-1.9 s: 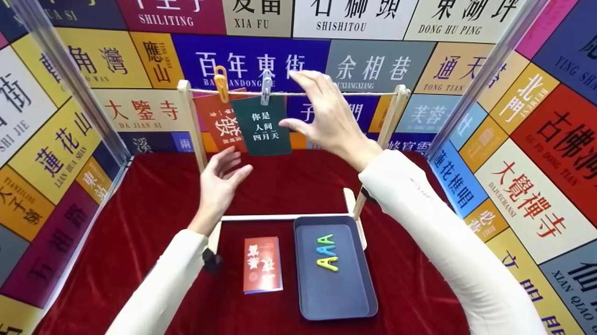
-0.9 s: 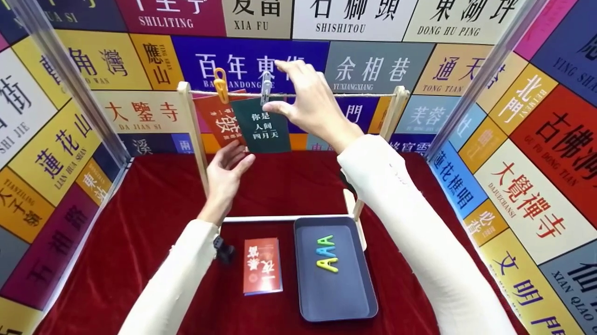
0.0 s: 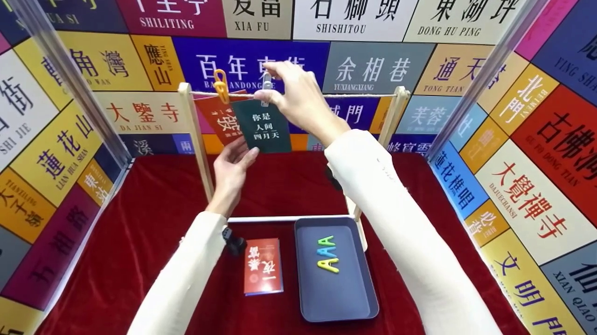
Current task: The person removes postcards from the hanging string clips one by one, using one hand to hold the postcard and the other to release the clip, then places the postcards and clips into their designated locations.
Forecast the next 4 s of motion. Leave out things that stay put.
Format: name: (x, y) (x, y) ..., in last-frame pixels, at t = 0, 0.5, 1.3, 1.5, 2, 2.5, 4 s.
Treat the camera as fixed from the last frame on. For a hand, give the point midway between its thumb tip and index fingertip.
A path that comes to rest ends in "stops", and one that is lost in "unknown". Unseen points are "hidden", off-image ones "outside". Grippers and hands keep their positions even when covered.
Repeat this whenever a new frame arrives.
dark green postcard: (261, 126) (263, 127) (263, 128) (264, 129) (265, 132) (267, 134) (268, 157)
left hand: (258, 140) (260, 141) (261, 144) (261, 145) (263, 147) (263, 150) (260, 173)
right hand: (264, 76) (264, 77) (266, 78) (266, 77) (268, 73) (273, 67) (278, 83)

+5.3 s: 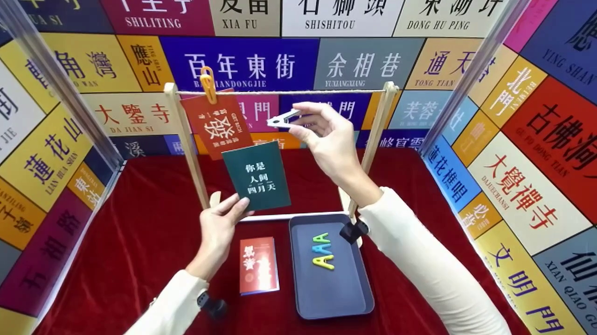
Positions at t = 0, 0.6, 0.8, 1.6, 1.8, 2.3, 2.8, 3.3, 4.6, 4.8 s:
dark green postcard: (257, 177) (258, 185) (257, 186) (256, 201) (256, 203) (255, 209) (256, 216) (261, 225) (262, 248) (260, 251)
white clothespin: (284, 119) (289, 135) (291, 142) (299, 160) (301, 166) (307, 181) (309, 192) (313, 204) (323, 237) (323, 239)
left hand: (249, 195) (251, 202) (250, 203) (247, 217) (247, 220) (247, 224) (247, 231) (251, 240) (254, 260) (252, 262)
right hand: (297, 114) (305, 131) (307, 137) (316, 157) (317, 163) (321, 177) (325, 186) (327, 200) (337, 231) (338, 234)

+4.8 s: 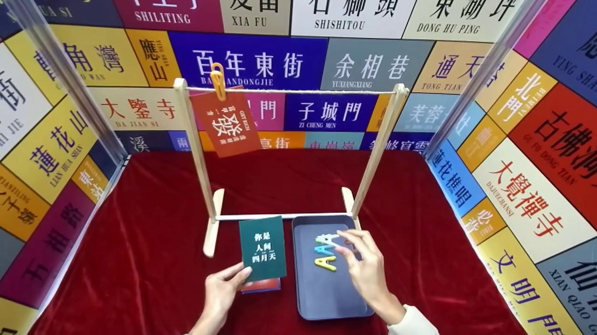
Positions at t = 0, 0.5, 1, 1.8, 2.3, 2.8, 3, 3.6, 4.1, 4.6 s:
dark green postcard: (263, 249) (264, 255) (262, 261) stops
white clothespin: (327, 240) (326, 250) (326, 262) (326, 273) (325, 276) stops
left hand: (255, 261) (257, 267) (255, 271) (253, 273) stops
right hand: (342, 236) (342, 246) (340, 256) (339, 268) stops

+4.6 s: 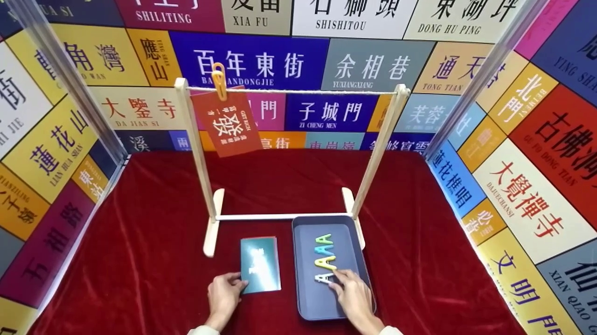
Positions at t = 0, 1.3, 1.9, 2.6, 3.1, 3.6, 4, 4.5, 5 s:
left hand: (251, 273) (251, 273) (247, 268) (250, 262) (248, 252) (245, 241) (242, 232) (240, 216) (236, 199)
right hand: (337, 272) (339, 271) (337, 266) (331, 261) (329, 255) (325, 249) (318, 245) (312, 229) (301, 222)

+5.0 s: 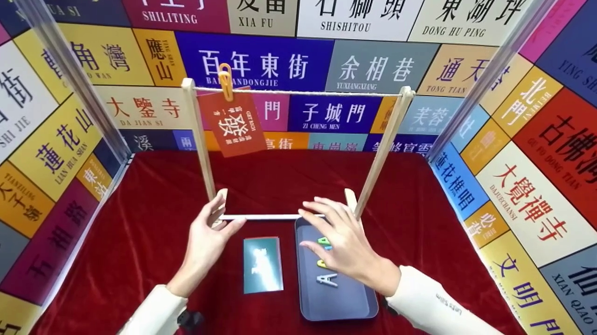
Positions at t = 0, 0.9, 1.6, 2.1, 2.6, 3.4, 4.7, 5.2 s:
left hand: (240, 199) (236, 179) (234, 164) (234, 156) (234, 150) stops
right hand: (306, 222) (287, 194) (274, 170) (266, 151) (260, 131) (244, 98) (228, 69) (227, 68)

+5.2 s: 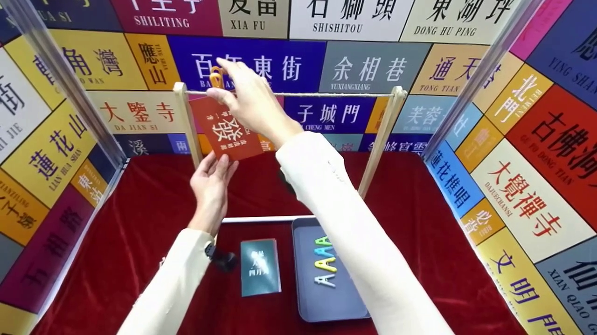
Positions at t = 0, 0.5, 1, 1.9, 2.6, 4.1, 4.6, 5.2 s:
red GET RICH postcard: (227, 128) (227, 128) (228, 131) (232, 136) (234, 141) (238, 155) (239, 163) (242, 176)
orange clothespin: (216, 83) (217, 85) (217, 86) (221, 73) (226, 73) (252, 102) (261, 118) (276, 143)
left hand: (228, 148) (229, 149) (229, 151) (232, 157) (234, 161) (232, 179) (232, 187) (233, 198)
right hand: (219, 71) (218, 71) (218, 77) (222, 59) (230, 62) (260, 92) (272, 111) (288, 135)

